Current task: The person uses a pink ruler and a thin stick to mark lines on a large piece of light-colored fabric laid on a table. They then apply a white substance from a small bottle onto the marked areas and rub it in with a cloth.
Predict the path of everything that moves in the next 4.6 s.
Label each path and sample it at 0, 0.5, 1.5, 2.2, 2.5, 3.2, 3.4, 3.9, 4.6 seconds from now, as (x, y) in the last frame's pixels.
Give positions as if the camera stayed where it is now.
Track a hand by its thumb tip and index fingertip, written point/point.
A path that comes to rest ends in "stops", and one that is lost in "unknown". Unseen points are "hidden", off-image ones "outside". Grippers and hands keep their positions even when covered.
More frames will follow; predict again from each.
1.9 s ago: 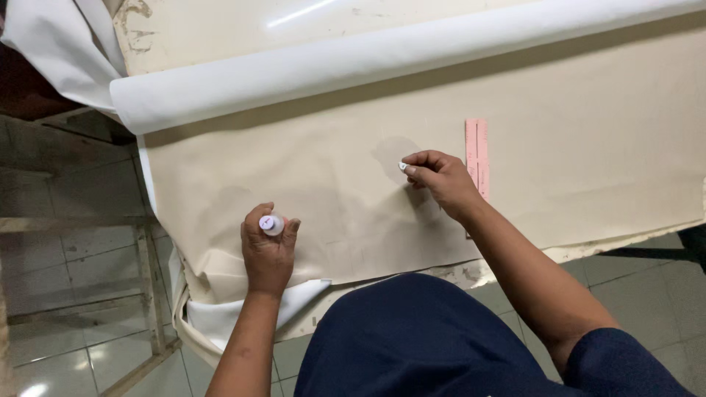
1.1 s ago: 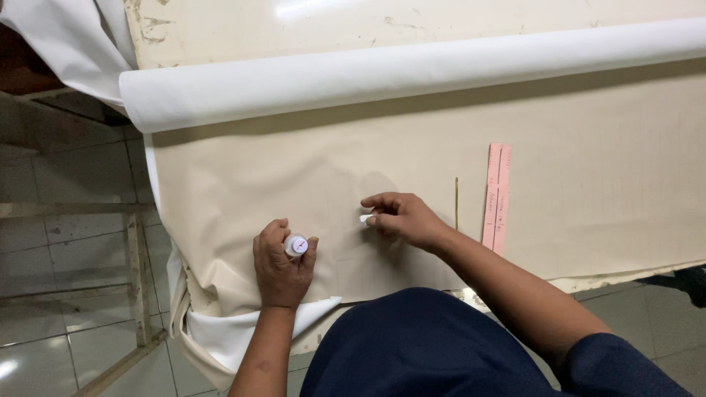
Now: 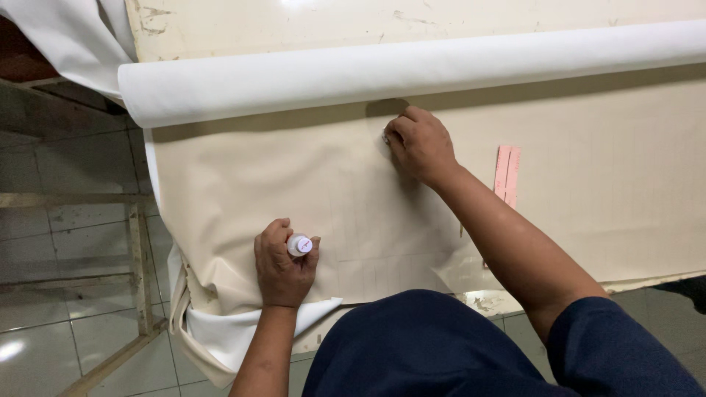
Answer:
small white bottle with red label: (300, 245) (299, 244) (299, 244) (299, 242) (299, 243) (297, 235) (296, 226) (361, 245) (368, 255)
small white cloth wad: (386, 138) (377, 135) (384, 147) (386, 176) (382, 135) (387, 208) (412, 207) (391, 237) (383, 245)
left hand: (318, 239)/(290, 227) (319, 239)/(291, 228) (317, 238)/(289, 227) (317, 236)/(290, 226) (316, 237)/(289, 227) (315, 230)/(288, 220) (320, 231)/(293, 215) (367, 257)/(356, 234) (351, 258)/(366, 238)
right hand: (390, 134)/(392, 133) (384, 134)/(386, 131) (388, 154)/(390, 153) (390, 173)/(393, 172) (386, 143)/(388, 144) (388, 202)/(393, 202) (414, 214)/(413, 211) (398, 243)/(391, 230) (385, 245)/(376, 239)

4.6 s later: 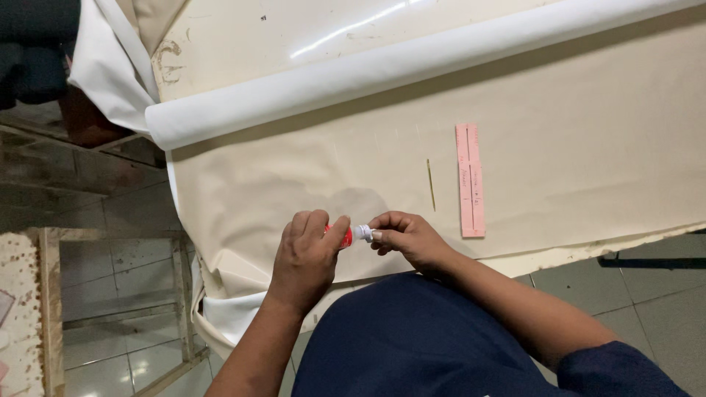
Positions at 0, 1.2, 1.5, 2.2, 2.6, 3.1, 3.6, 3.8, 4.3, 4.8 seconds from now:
small white bottle with red label: (349, 235) (330, 237) (289, 237) (300, 244) (302, 247) (303, 249) (305, 249) (306, 249) (306, 248) (305, 243)
small white cloth wad: (374, 235) (378, 233) (370, 193) (376, 218) (367, 170) (369, 164) (361, 167) (356, 147) (369, 199) (370, 222)
left hand: (335, 239)/(345, 219) (340, 249)/(323, 224) (312, 238)/(284, 219) (316, 240)/(291, 230) (318, 244)/(293, 234) (318, 245)/(294, 236) (320, 245)/(295, 235) (319, 246)/(296, 235) (319, 244)/(296, 234) (318, 240)/(295, 230)
right hand: (375, 234)/(368, 231) (383, 233)/(378, 229) (377, 190)/(376, 187) (380, 209)/(383, 208) (375, 165)/(378, 165) (374, 161)/(377, 161) (369, 156)/(370, 157) (364, 146)/(365, 146) (377, 198)/(376, 197) (374, 218)/(373, 216)

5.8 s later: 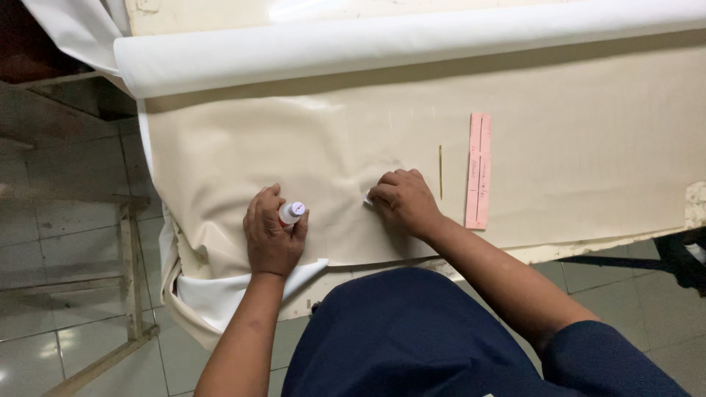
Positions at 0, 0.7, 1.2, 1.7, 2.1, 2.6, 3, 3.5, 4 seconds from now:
small white bottle with red label: (291, 213) (293, 222) (295, 222) (294, 219) (292, 214) (298, 208) (360, 231) (362, 229) (356, 228)
small white cloth wad: (368, 198) (351, 118) (361, 118) (363, 212) (360, 207) (406, 160) (378, 212) (383, 207) (381, 223)
left hand: (305, 212)/(281, 198) (306, 220)/(284, 207) (306, 220)/(285, 207) (307, 218)/(284, 205) (304, 214)/(282, 200) (315, 215)/(292, 188) (379, 249)/(372, 221) (380, 248)/(366, 218) (357, 240)/(351, 210)
right hand: (372, 210)/(370, 206) (362, 115)/(358, 116) (370, 112)/(368, 113) (367, 203)/(366, 201) (365, 201)/(365, 200) (421, 161)/(414, 156) (384, 217)/(384, 210) (390, 210)/(380, 200) (385, 222)/(374, 214)

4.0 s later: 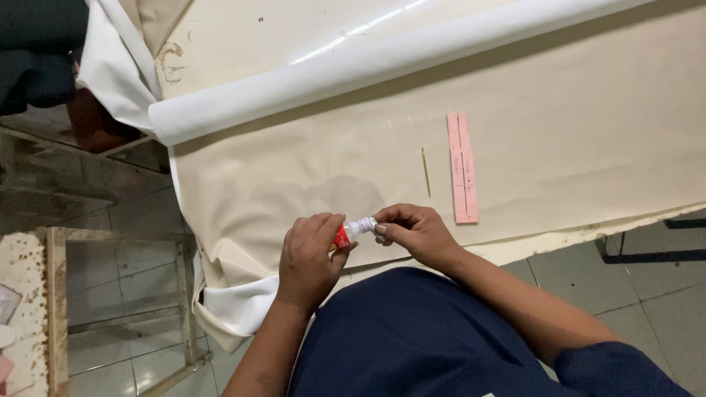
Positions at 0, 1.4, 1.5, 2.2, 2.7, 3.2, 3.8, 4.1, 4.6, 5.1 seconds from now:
small white bottle with red label: (349, 233) (337, 236) (336, 236) (304, 265) (307, 271) (310, 272) (310, 278) (310, 280) stops
small white cloth wad: (378, 228) (357, 234) (357, 235) (399, 186) (372, 211) (376, 191) (385, 163) (390, 148) (366, 137) (358, 168)
left hand: (352, 244)/(342, 217) (324, 243)/(328, 222) (324, 244)/(327, 223) (325, 264)/(305, 249) (326, 268)/(304, 256) (328, 269)/(306, 255) (330, 274)/(306, 262) stops
right hand: (380, 227)/(372, 222) (360, 235)/(346, 235) (359, 234)/(346, 235) (401, 188)/(398, 184) (375, 215)/(377, 213) (379, 191)/(382, 189) (386, 224)/(387, 218) (389, 151)/(392, 148) (368, 134)/(371, 130) (363, 164)/(366, 165)

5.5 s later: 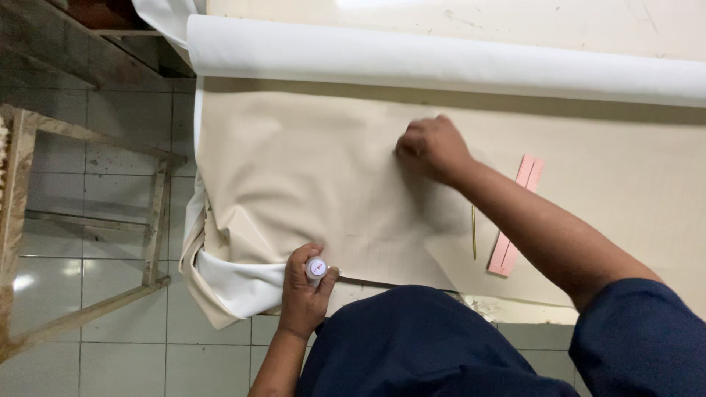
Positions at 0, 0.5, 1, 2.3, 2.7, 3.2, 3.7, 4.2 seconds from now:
small white cloth wad: (408, 147) (425, 126) (405, 165) (381, 216) (384, 180) (390, 131) (393, 140) (388, 122)
right hand: (404, 152)/(408, 152) (429, 123)/(432, 119) (407, 170)/(410, 169) (387, 210)/(388, 206) (388, 183)/(391, 181) (394, 139)/(398, 140) (397, 137)/(401, 136) (391, 121)/(395, 122)

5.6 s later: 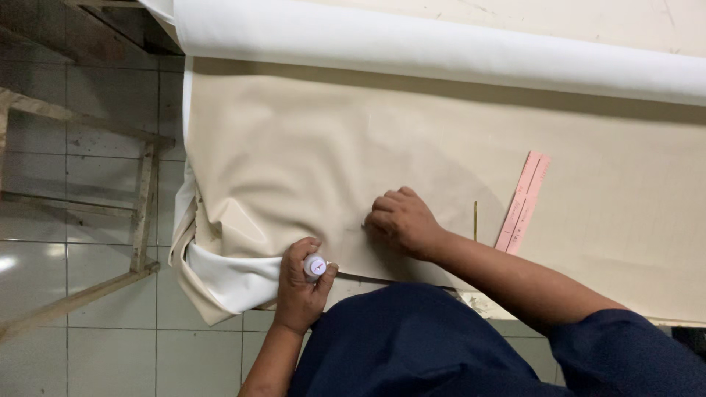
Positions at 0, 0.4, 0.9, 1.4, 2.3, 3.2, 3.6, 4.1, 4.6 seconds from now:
small white cloth wad: (365, 226) (367, 223) (365, 184) (372, 109) (357, 210) (357, 229) (371, 110) (362, 106) (361, 102)
right hand: (373, 221)/(374, 216) (372, 227)/(376, 224) (372, 180)/(376, 178) (372, 119)/(378, 121) (368, 194)/(366, 192) (367, 220)/(365, 216) (377, 111)/(383, 111) (365, 111)/(370, 111) (365, 110)/(371, 111)

